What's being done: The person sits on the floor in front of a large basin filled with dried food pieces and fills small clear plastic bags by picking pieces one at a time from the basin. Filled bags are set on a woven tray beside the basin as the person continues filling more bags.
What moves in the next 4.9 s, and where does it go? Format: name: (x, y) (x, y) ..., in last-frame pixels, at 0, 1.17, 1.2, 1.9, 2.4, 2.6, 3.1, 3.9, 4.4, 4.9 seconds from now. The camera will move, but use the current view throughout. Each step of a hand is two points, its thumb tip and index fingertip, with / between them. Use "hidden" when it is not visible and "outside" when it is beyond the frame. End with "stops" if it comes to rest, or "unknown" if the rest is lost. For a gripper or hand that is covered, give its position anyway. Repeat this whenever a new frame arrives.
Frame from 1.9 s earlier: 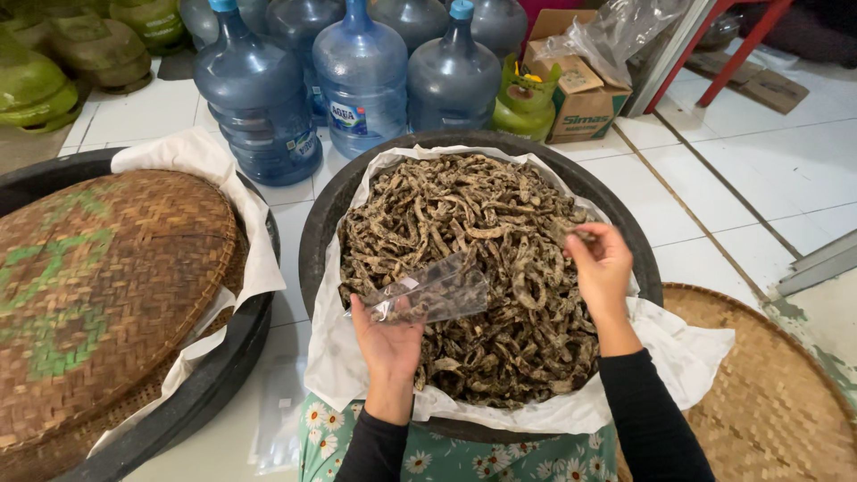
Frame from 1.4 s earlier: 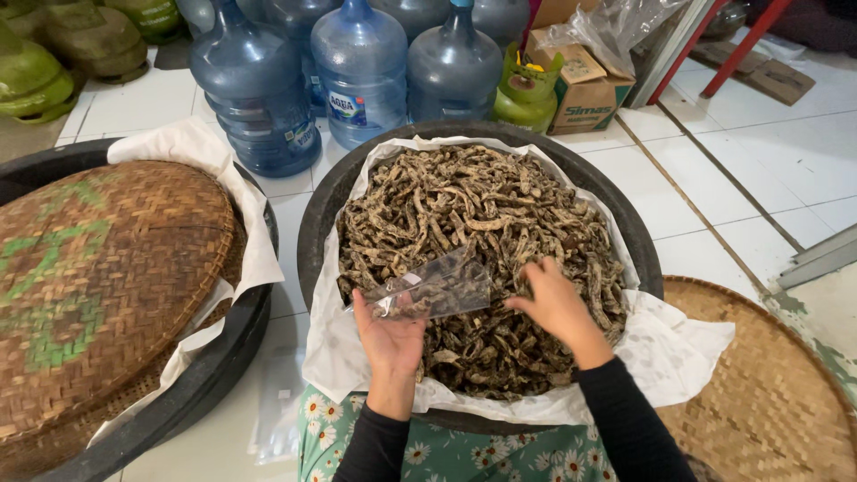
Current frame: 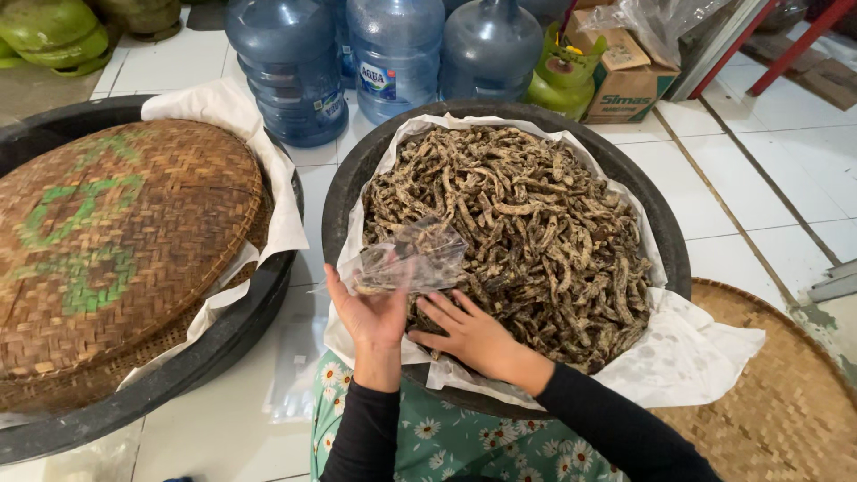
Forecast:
small clear plastic bag: (406, 264) (449, 278) (446, 274) (463, 282) (459, 290) (465, 286) (470, 296) (383, 263) (452, 276) (460, 278)
dried brown food piece: hidden (514, 267) (511, 268) (493, 293) hidden hidden hidden hidden hidden hidden
left hand: (325, 269)/(365, 252) (382, 286)/(419, 266) (381, 286)/(419, 265) (384, 290)/(424, 261) (392, 263)/(405, 228) (401, 266)/(415, 232) (416, 273)/(433, 246) (312, 278)/(331, 247) (385, 270)/(409, 243) (409, 268)/(440, 248)
right hand: (450, 340)/(411, 332) (526, 287)/(535, 270) (527, 288)/(536, 270) (525, 307)/(524, 275) (507, 334)/(502, 329) (501, 317)/(507, 299) (481, 357)/(469, 313) (457, 288)/(441, 270) (502, 295)/(514, 298) (520, 317)/(519, 318)

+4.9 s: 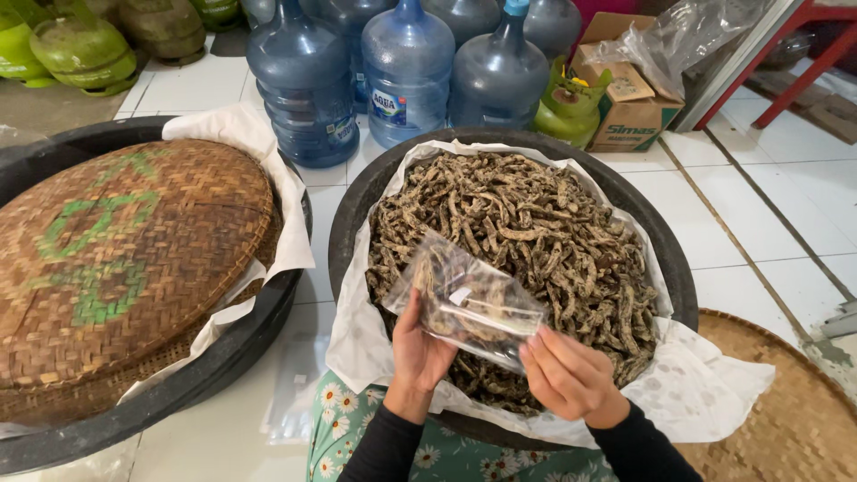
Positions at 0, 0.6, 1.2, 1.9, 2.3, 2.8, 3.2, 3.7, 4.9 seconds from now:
small clear plastic bag: (465, 301) (467, 304) (461, 293) (389, 275) (438, 285) (458, 296) (441, 287) (401, 285) (410, 279)
left hand: (414, 290)/(445, 271) (418, 292)/(444, 273) (414, 294)/(441, 274) (333, 284)/(352, 258) (379, 285)/(405, 259) (405, 297)/(440, 276) (393, 296)/(436, 271) (346, 298)/(367, 271) (363, 292)/(390, 265)
right hand: (525, 343)/(523, 344) (520, 331)/(526, 333) (511, 318)/(515, 304) (476, 314)/(464, 291) (549, 311)/(557, 308) (517, 300)/(522, 294) (498, 300)/(499, 290) (467, 315)/(467, 301) (487, 290)/(483, 263)

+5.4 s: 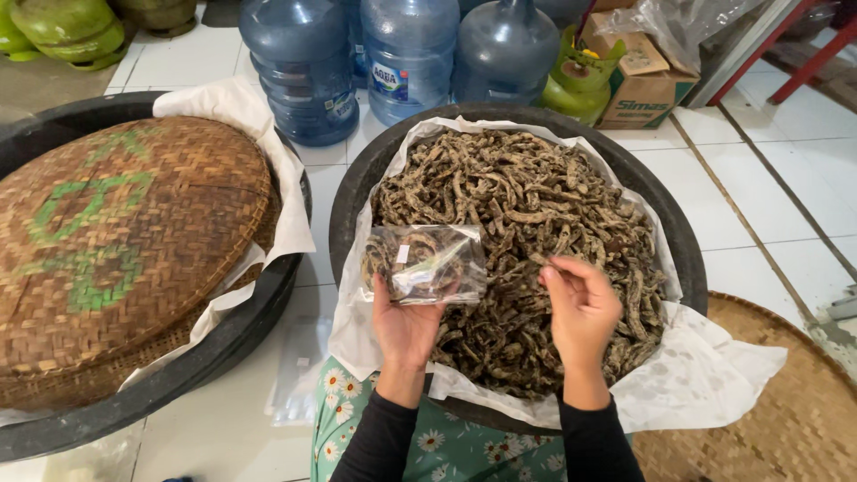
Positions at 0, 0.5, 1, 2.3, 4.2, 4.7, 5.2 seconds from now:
small clear plastic bag: (422, 265) (445, 280) (425, 283) (684, 361) hidden hidden hidden
small clear plastic bag: hidden hidden hidden hidden (286, 380) (441, 329) (487, 300)
left hand: (375, 273)/(405, 246) (425, 281)/(449, 268) (389, 281)/(402, 266) (696, 414)/(698, 388) (274, 363)/(269, 373) (392, 350)/(401, 339) (559, 431)/(523, 350)
right hand: (546, 275)/(551, 267) (487, 329)/(462, 315) (500, 326)/(498, 313) (676, 437)/(722, 416) (782, 448)/(817, 459) (609, 367)/(634, 354) (567, 386)/(558, 358)

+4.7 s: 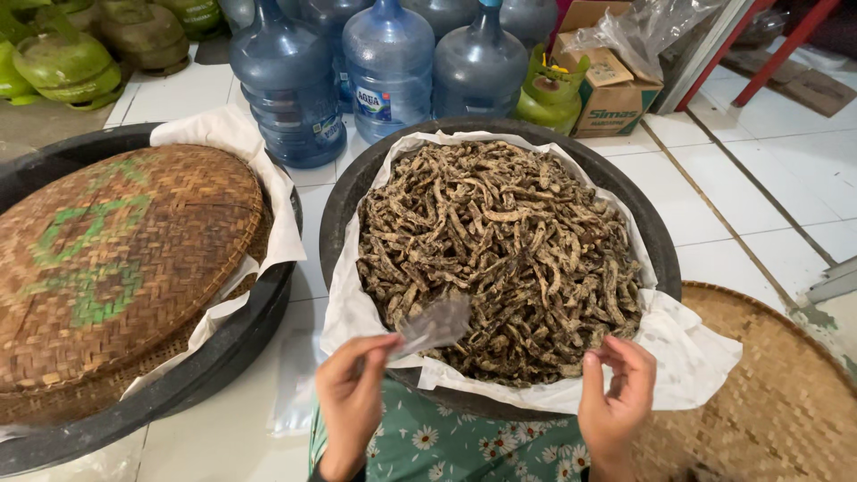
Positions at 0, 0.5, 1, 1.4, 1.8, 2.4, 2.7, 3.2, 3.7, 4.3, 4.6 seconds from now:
small clear plastic bag: (428, 328) (467, 295) (462, 293) (443, 327) (447, 357) (442, 346) (345, 303) (424, 298) (434, 305) (426, 301) (439, 301)
dried brown food piece: hidden hidden hidden hidden hidden hidden hidden (585, 276) (458, 298) hidden hidden
left hand: (382, 350)/(390, 340) (544, 416)/(502, 338) (535, 461)/(534, 407) (470, 390)/(462, 315) (411, 363)/(394, 280) (424, 343)/(403, 280) (285, 301)/(278, 291) (354, 291)/(368, 284) (368, 299)/(390, 294) (357, 299)/(382, 287) (371, 295)/(396, 288)
right hand: (590, 355)/(612, 340) (547, 370)/(536, 344) (498, 377)/(488, 348) (453, 382)/(431, 358) (427, 407)/(419, 363) (439, 383)/(427, 350) (511, 317)/(484, 295) (608, 300)/(617, 279) (498, 315)/(499, 286) (517, 317)/(514, 303) (575, 301)/(592, 281)

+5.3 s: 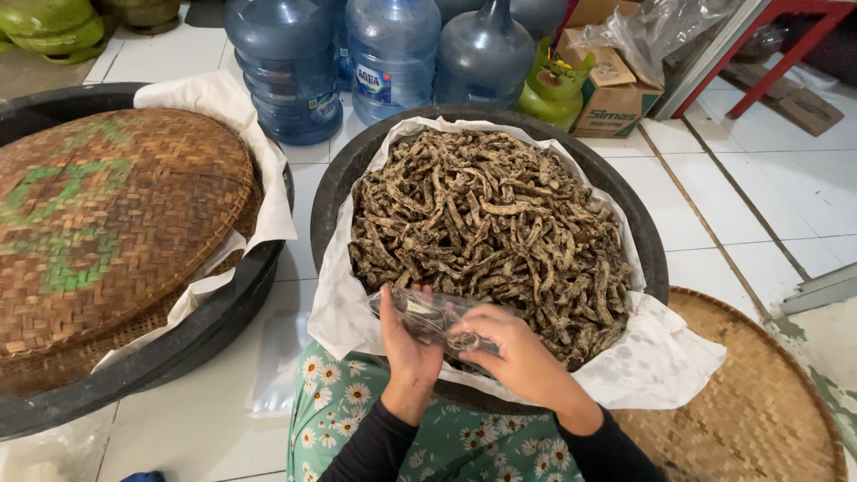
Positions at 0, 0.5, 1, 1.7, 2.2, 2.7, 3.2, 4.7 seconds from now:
small clear plastic bag: (439, 321) (441, 323) (387, 290) (393, 289) (451, 299) (414, 292) (392, 273) (497, 188)
left hand: (382, 292)/(410, 286) (393, 296)/(427, 295) (318, 291)/(359, 266) (317, 287)/(363, 269) (391, 293)/(429, 281) (335, 281)/(361, 257) (317, 283)/(340, 259) (439, 180)/(445, 154)
right hand: (462, 360)/(453, 333) (463, 340)/(455, 299) (474, 339)/(437, 323) (483, 319)/(478, 313) (501, 312)/(490, 284) (511, 288)/(504, 279) (415, 342)/(393, 329) (540, 192)/(549, 187)

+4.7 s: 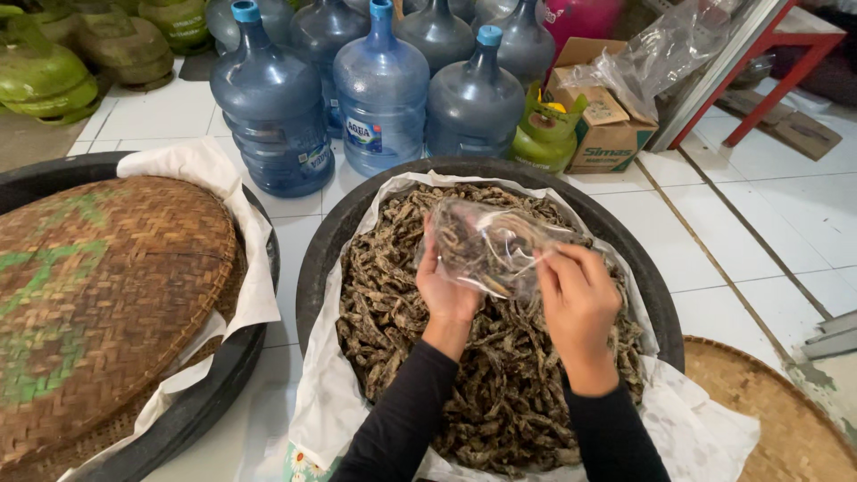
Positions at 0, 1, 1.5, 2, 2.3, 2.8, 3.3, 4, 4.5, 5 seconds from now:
small clear plastic bag: (493, 249) (447, 224) (444, 228) (453, 227) (453, 224) (484, 237) (491, 246) (494, 240) (507, 248) (474, 244)
bunch of dried food pieces: hidden hidden hidden hidden (586, 222) (579, 247) (510, 245) hidden hidden hidden
left hand: (432, 239)/(437, 210) (388, 237)/(406, 214) (387, 239)/(404, 215) (392, 240)/(406, 218) (391, 241)/(410, 213) (423, 236)/(445, 212) (445, 230)/(471, 211) (429, 235)/(454, 212) (453, 233)/(480, 211) (421, 240)/(438, 224)
right hand: (538, 258)/(547, 252) (498, 299)/(487, 267) (466, 242)/(477, 213) (487, 252)/(487, 241) (590, 240)/(603, 229) (579, 262)/(592, 247) (536, 290)/(532, 253) (583, 300)/(582, 287) (579, 269)/(575, 262) (562, 270)/(547, 261)

